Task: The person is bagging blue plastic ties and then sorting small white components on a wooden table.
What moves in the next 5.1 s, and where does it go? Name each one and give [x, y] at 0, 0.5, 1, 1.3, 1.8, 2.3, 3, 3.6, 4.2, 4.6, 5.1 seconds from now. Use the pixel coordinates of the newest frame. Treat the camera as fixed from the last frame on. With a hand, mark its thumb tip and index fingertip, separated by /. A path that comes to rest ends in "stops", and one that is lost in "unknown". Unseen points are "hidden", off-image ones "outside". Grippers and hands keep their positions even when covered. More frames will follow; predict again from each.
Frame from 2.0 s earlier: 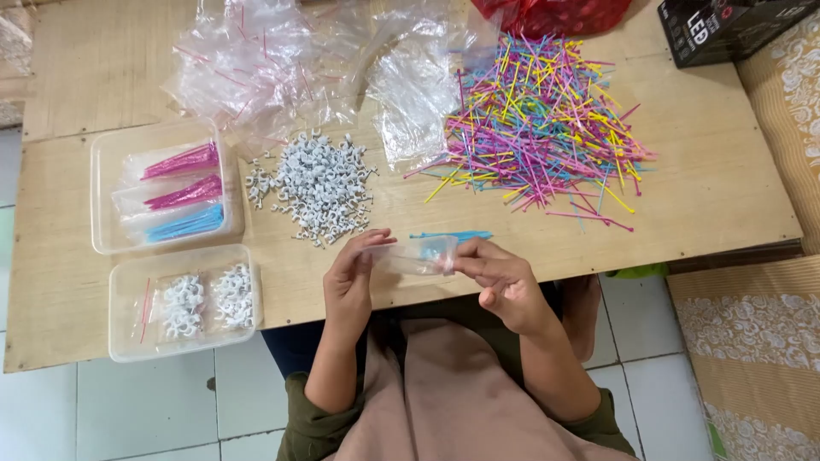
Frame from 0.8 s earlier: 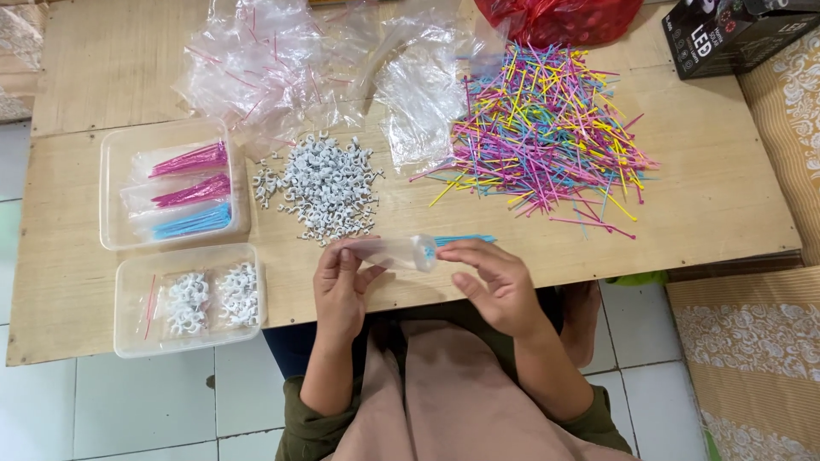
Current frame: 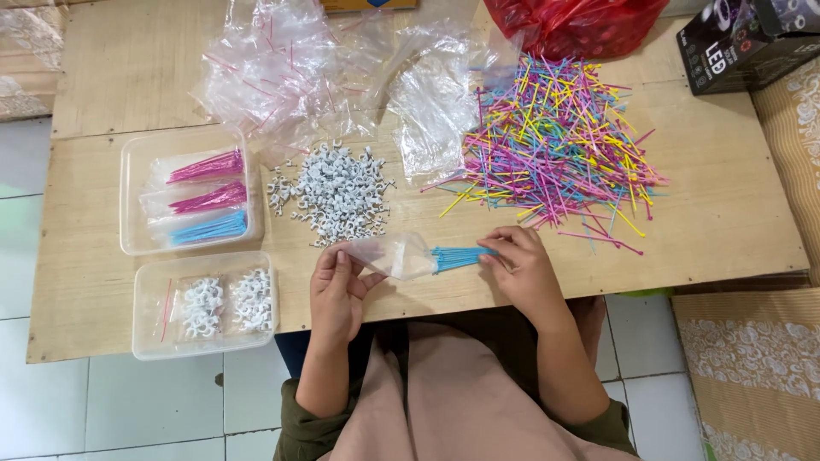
small clear plastic bag: [391, 255] [384, 247] [386, 244] [410, 261] [403, 260] [390, 255] [385, 254] stops
left hand: [341, 255]/[350, 249] [337, 252]/[345, 246] [351, 250]/[353, 238] [377, 256]/[382, 250] [365, 259]/[373, 257] [348, 261]/[354, 258] [346, 264]/[351, 260] [350, 259]/[356, 256] [344, 266]/[350, 263] stops
right hand: [483, 256]/[479, 243] [485, 252]/[485, 250] [502, 240]/[497, 242] [446, 270]/[444, 275] [440, 289]/[435, 270] [484, 260]/[486, 258] [496, 253]/[495, 254] [512, 246]/[512, 251] [490, 264]/[492, 247] [492, 259]/[493, 256] [495, 259]/[495, 256]

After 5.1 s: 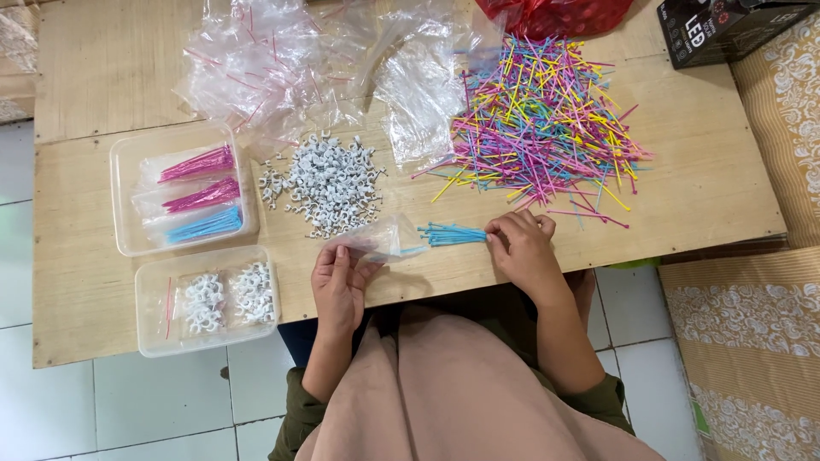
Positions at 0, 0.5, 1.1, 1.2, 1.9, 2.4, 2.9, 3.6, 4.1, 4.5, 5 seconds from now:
small clear plastic bag: [379, 238] [397, 243] [371, 246] [368, 246] [375, 247] [402, 248] [379, 247] [377, 241] [399, 249] [365, 247] [378, 242]
left hand: [342, 251]/[347, 248] [356, 245]/[363, 242] [335, 256]/[340, 252] [332, 257]/[336, 254] [338, 256]/[344, 253] [360, 252]/[369, 249] [339, 259]/[347, 254] [340, 253]/[346, 249] [361, 257]/[368, 254] [327, 260]/[334, 255] [342, 254]/[348, 249]
right hand: [488, 238]/[488, 235] [462, 244]/[461, 245] [485, 243]/[486, 230] [485, 240]/[487, 235] [493, 235]/[494, 235] [478, 246]/[480, 251] [484, 246]/[487, 232] [500, 230]/[501, 233] [470, 243]/[467, 240] [480, 239]/[482, 238] [496, 233]/[494, 232]

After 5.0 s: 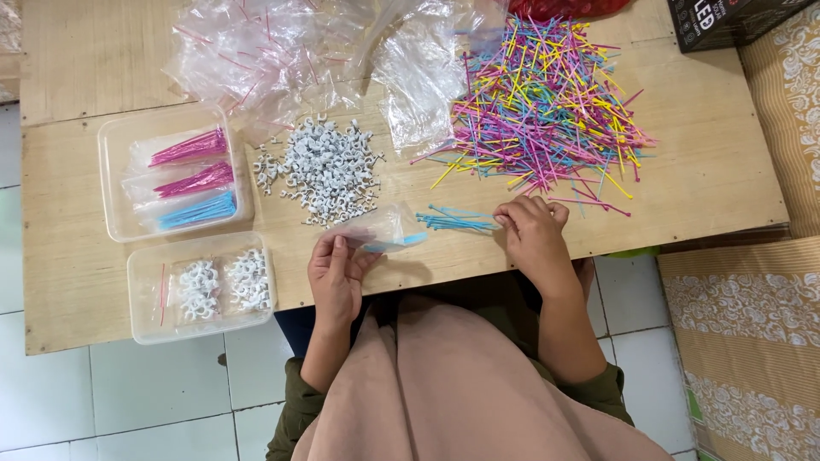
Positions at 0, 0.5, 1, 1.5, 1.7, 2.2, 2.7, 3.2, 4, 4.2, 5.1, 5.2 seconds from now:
small clear plastic bag: [377, 229] [378, 229] [380, 228] [381, 229] [382, 229] [383, 230] [385, 232] [402, 236] [373, 236] [376, 235] [395, 241] [382, 238]
left hand: [340, 241]/[346, 237] [339, 239]/[345, 236] [341, 239]/[347, 235] [343, 240]/[349, 237] [343, 240]/[349, 237] [345, 241]/[351, 238] [344, 241]/[350, 239] [364, 242]/[371, 239] [332, 247]/[336, 244] [335, 246]/[340, 242] [353, 246]/[360, 244] [338, 247]/[343, 244]
right hand: [497, 220]/[495, 219] [497, 220]/[495, 220] [491, 226]/[491, 223] [492, 225]/[492, 223] [491, 224]/[492, 222] [492, 228]/[493, 226] [492, 230]/[494, 228] [486, 232]/[488, 232] [484, 231]/[486, 229] [493, 227]/[494, 226] [460, 235]/[456, 231] [478, 232]/[480, 213]

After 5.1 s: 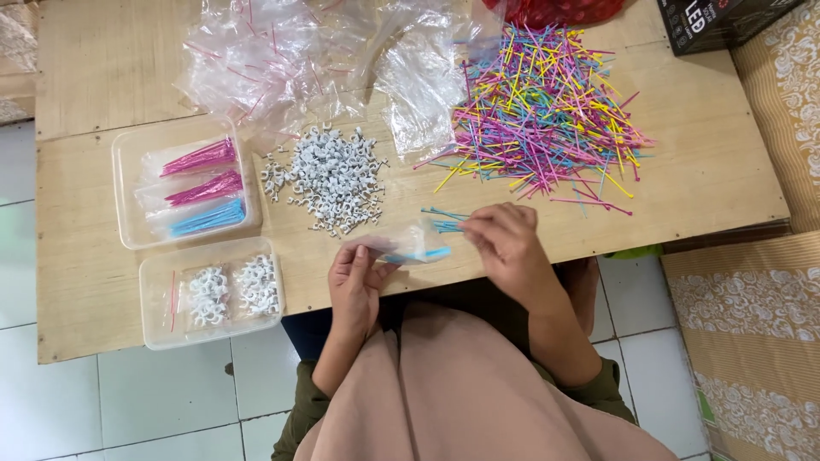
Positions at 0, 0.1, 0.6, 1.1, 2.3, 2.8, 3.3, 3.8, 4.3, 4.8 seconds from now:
small clear plastic bag: [401, 242] [388, 239] [369, 238] [389, 235] [374, 238] [406, 239] [386, 240] [380, 239] [385, 237] [410, 248]
left hand: [360, 247]/[367, 246] [345, 249]/[350, 246] [333, 251]/[338, 247] [350, 244]/[356, 240] [335, 250]/[341, 245] [366, 244]/[375, 241] [346, 249]/[354, 244] [339, 249]/[347, 245] [344, 247]/[350, 242] [371, 250]/[380, 247]
right hand: [465, 233]/[461, 229] [482, 232]/[483, 213] [492, 222]/[495, 222] [480, 225]/[480, 226] [494, 223]/[496, 221] [483, 233]/[484, 239] [483, 233]/[486, 217] [489, 227]/[490, 225] [500, 223]/[502, 226] [467, 238]/[464, 239]

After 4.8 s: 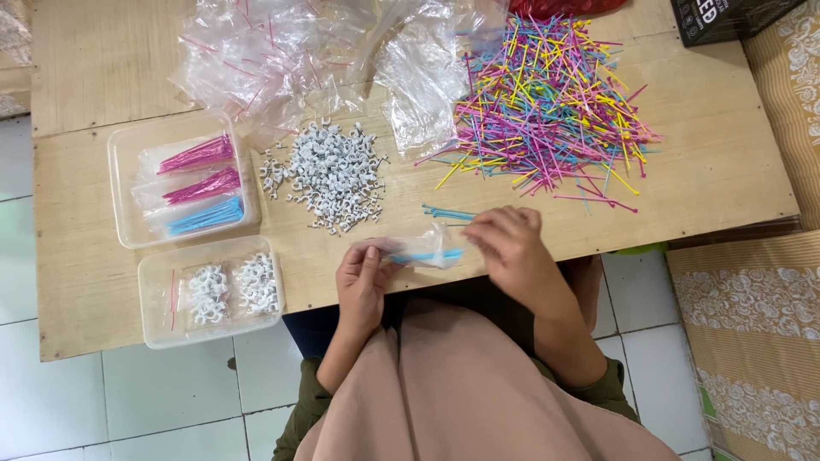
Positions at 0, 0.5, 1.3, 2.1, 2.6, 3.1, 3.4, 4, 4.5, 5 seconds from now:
small clear plastic bag: [411, 247] [381, 238] [390, 236] [372, 236] [379, 234] [382, 236] [388, 236] [381, 242] [376, 241] [409, 249]
bunch of blue plastic ties: [450, 213] [450, 213] [450, 213] [450, 213] [450, 213] [450, 213] [450, 213] [450, 213] [393, 252] [416, 260]
left hand: [372, 249]/[381, 246] [339, 249]/[347, 244] [351, 244]/[358, 241] [330, 250]/[337, 245] [337, 247]/[343, 243] [341, 245]/[347, 242] [349, 244]/[356, 241] [340, 252]/[348, 247] [335, 252]/[341, 248] [370, 252]/[377, 249]
right hand: [469, 238]/[466, 240] [487, 226]/[492, 226] [515, 219]/[513, 222] [481, 220]/[484, 219] [489, 226]/[488, 222] [494, 217]/[496, 216] [493, 221]/[494, 226] [479, 229]/[486, 214] [490, 225]/[492, 224] [452, 252]/[453, 257]

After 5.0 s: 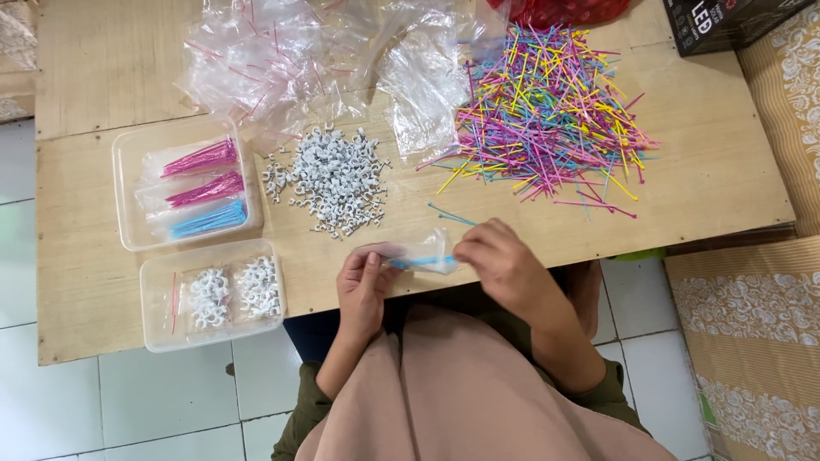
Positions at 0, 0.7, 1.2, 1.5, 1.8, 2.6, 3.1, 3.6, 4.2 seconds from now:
small clear plastic bag: [411, 252] [381, 245] [384, 244] [390, 244] [392, 242] [385, 246] [392, 245] [420, 256] [422, 257]
bunch of blue plastic ties: [422, 261] [396, 254] [401, 255] [405, 254] [408, 252] [401, 255] [407, 255] [421, 264] [436, 261]
left hand: [373, 255]/[380, 252] [339, 255]/[346, 251] [343, 255]/[350, 251] [348, 254]/[356, 249] [348, 251]/[357, 247] [343, 258]/[349, 253] [348, 255]/[355, 252] [379, 255]/[389, 253] [390, 261]/[395, 254]
right hand: [455, 255]/[455, 260] [490, 231]/[494, 232] [487, 233]/[494, 229] [490, 229]/[494, 231] [513, 224]/[515, 229] [472, 222]/[480, 217] [496, 215]/[496, 219] [454, 258]/[456, 268] [445, 262]/[448, 248]

